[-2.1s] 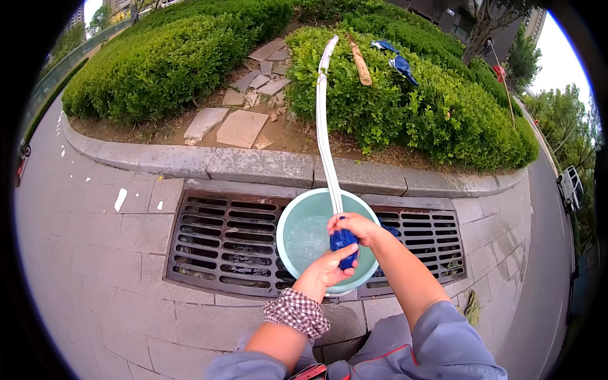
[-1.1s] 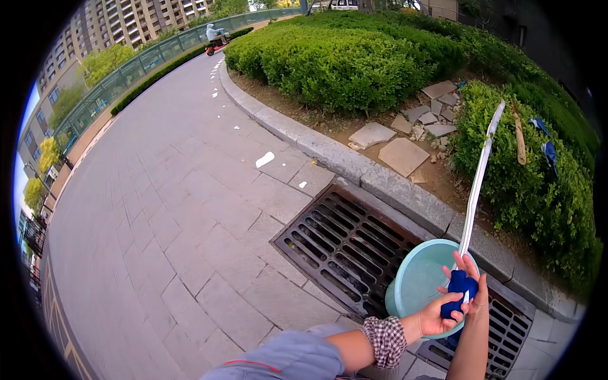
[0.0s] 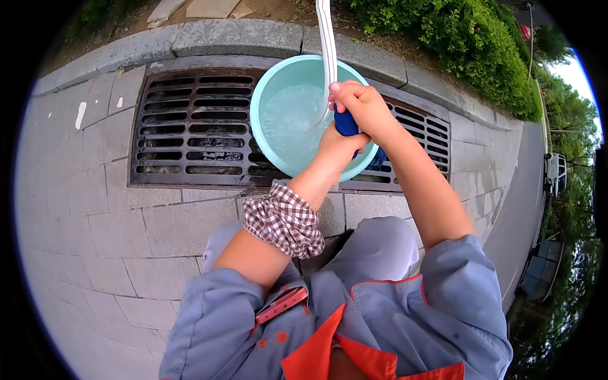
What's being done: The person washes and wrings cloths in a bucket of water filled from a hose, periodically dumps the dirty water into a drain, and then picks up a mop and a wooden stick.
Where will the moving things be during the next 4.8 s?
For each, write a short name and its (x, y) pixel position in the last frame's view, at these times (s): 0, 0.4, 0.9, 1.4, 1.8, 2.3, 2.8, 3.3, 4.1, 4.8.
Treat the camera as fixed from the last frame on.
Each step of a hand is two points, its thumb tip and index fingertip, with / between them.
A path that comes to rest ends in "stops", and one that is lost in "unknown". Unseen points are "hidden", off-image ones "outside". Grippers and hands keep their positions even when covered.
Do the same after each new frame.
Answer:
bright blue cloth with white tag: (346, 123) (361, 137) (402, 181) (515, 34) hidden hidden hidden hidden (474, 18) (474, 18)
dark navy cloth: (377, 159) (377, 159) (377, 159) (377, 159) (377, 159) (391, 127) (401, 128) (498, 118) (307, 133) (289, 124)
left hand: (370, 133)/(363, 128) (360, 111)/(362, 113) (365, 147)/(355, 132) (369, 154)/(364, 140) (368, 150)/(363, 137) (371, 151)/(365, 137) (372, 152)/(365, 141) (352, 119)/(343, 114) (265, 79)/(263, 81) (284, 109)/(289, 121)
right hand: (337, 86)/(335, 97) (419, 121)/(404, 120) (420, 181)/(417, 172) (532, 65)/(539, 68) (397, 142)/(403, 133) (376, 144)/(390, 140) (387, 132)/(384, 129) (519, 83)/(517, 78) (330, 144)/(328, 121) (313, 135)/(305, 123)

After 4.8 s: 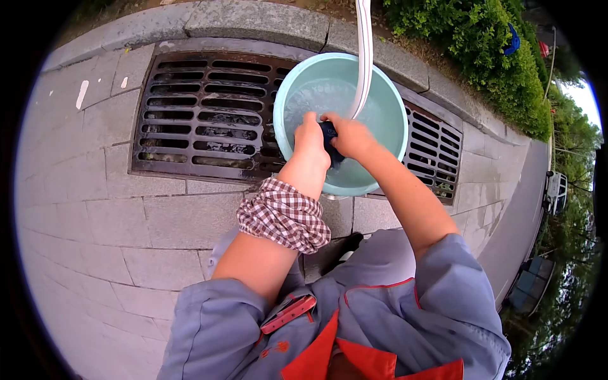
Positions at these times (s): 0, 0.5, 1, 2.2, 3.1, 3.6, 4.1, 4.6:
dark navy cloth: (330, 139) (340, 125) (343, 133) (351, 132) (338, 132) (325, 111) (348, 133) (338, 131)
left hand: (311, 110)/(314, 122) (332, 95)/(347, 104) (336, 101)/(341, 114) (306, 114)/(305, 128) (327, 105)/(340, 115) (313, 95)/(296, 95) (317, 91)/(337, 105) (329, 104)/(342, 111)
right hand: (337, 140)/(329, 126) (326, 136)/(344, 111) (357, 109)/(346, 120) (372, 128)/(367, 118) (341, 106)/(345, 114) (332, 146)/(341, 136) (351, 147)/(374, 130) (345, 108)/(352, 112)

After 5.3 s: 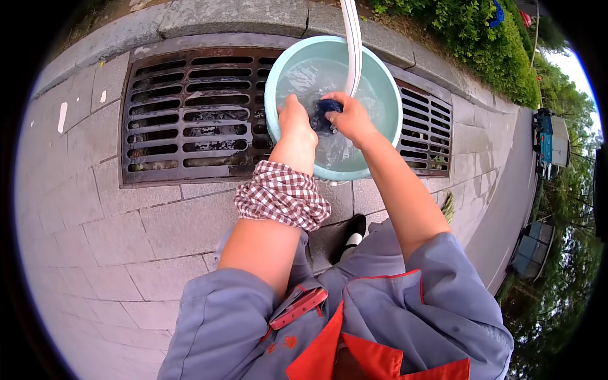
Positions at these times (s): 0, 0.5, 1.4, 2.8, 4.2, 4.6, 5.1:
dark navy cloth: (325, 115) (334, 109) (323, 123) (330, 105) (335, 109) (326, 110) (356, 125)
left hand: (293, 94)/(291, 102) (307, 76)/(322, 76) (326, 89)/(298, 76) (325, 69)/(319, 71) (325, 76)/(332, 87) (304, 79)/(289, 78) (290, 91)/(325, 91)
right hand: (329, 116)/(323, 103) (342, 128)/(346, 99) (330, 143)/(330, 129) (349, 101)/(357, 102) (338, 90)/(338, 96) (341, 134)/(342, 118) (382, 152)/(390, 112)

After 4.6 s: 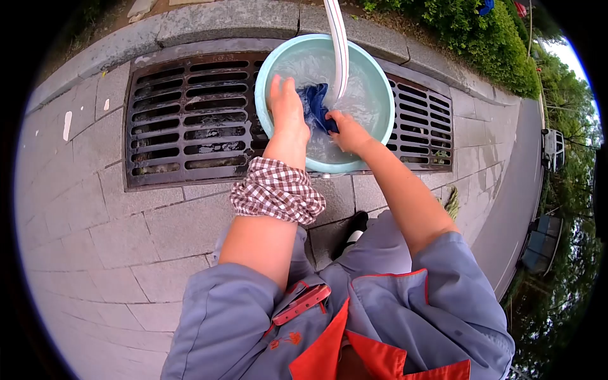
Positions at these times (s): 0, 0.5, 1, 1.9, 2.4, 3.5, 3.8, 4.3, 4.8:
dark navy cloth: (316, 106) (344, 117) (319, 105) (210, 115) (253, 134) (329, 146) (321, 146) (271, 129) (305, 111)
light teal plastic bucket: (324, 104) (324, 104) (324, 104) (332, 102) (338, 100) (388, 109) (387, 106) (350, 82) (375, 74)
white hose with red stripes: (337, 27) (337, 27) (337, 27) outside outside (429, 33) (427, 26) (389, 10) (409, 14)
left hand: (291, 77)/(278, 78) (279, 90)/(315, 88) (303, 76)/(313, 83) (201, 79)/(198, 70) (263, 77)/(254, 86) (339, 109)/(322, 113) (325, 106)/(315, 116) (270, 74)/(263, 81) (314, 49)/(300, 48)
right hand: (334, 129)/(335, 114) (368, 141)/(374, 101) (329, 73)/(327, 81) (262, 120)/(281, 97) (269, 132)/(287, 109) (426, 98)/(426, 105) (423, 99)/(422, 104) (393, 80)/(387, 84) (422, 87)/(411, 86)

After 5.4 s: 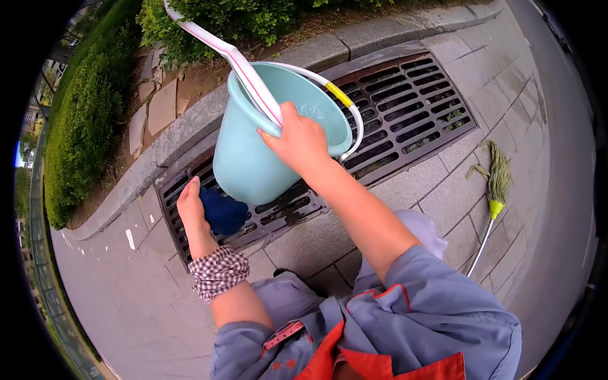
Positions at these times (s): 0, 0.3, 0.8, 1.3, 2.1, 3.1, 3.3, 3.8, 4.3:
dark navy cloth: (223, 212) (198, 213) (173, 208) (168, 216) (167, 212) (165, 211) (170, 204) (159, 215) (167, 206)
light teal plastic bucket: (275, 133) (266, 143) (267, 175) stops
white hose with red stripes: (226, 50) (192, 105) (192, 97) stops
left hand: (195, 179)/(198, 178) (163, 190)/(169, 186) (144, 219)/(146, 212) (148, 224)/(157, 207) (149, 211)/(159, 198) (159, 208)/(161, 199) (159, 210)/(160, 201) (155, 212)/(157, 205) (155, 212)/(157, 204)
right hand: (265, 138)/(286, 123) (243, 197)/(245, 175) (192, 208)/(200, 175) (162, 214)/(152, 198) (137, 197)/(145, 184) (155, 210)/(158, 207) (146, 191)/(150, 193) (149, 215)/(149, 212) (150, 188)/(156, 185)

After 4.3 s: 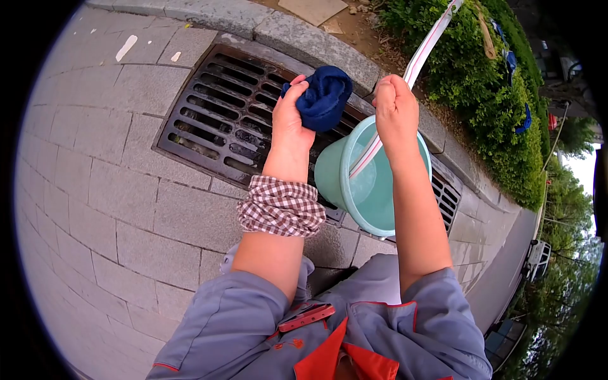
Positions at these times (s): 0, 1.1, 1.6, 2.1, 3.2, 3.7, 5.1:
dark navy cloth: (323, 98) (318, 108) (310, 104) (326, 105) (315, 100) (354, 116) (445, 193)
left hand: (305, 83)/(304, 76) (296, 87)/(306, 97) (298, 82)/(308, 87) (301, 73)/(311, 79) (292, 83)/(307, 90) (316, 80)/(339, 84) (446, 156)/(445, 151)
right hand: (375, 83)/(377, 89) (318, 87)/(317, 96) (300, 94)/(306, 93) (343, 88)/(345, 77) (306, 71)/(304, 85) (374, 120)/(379, 106) (468, 202)/(461, 196)

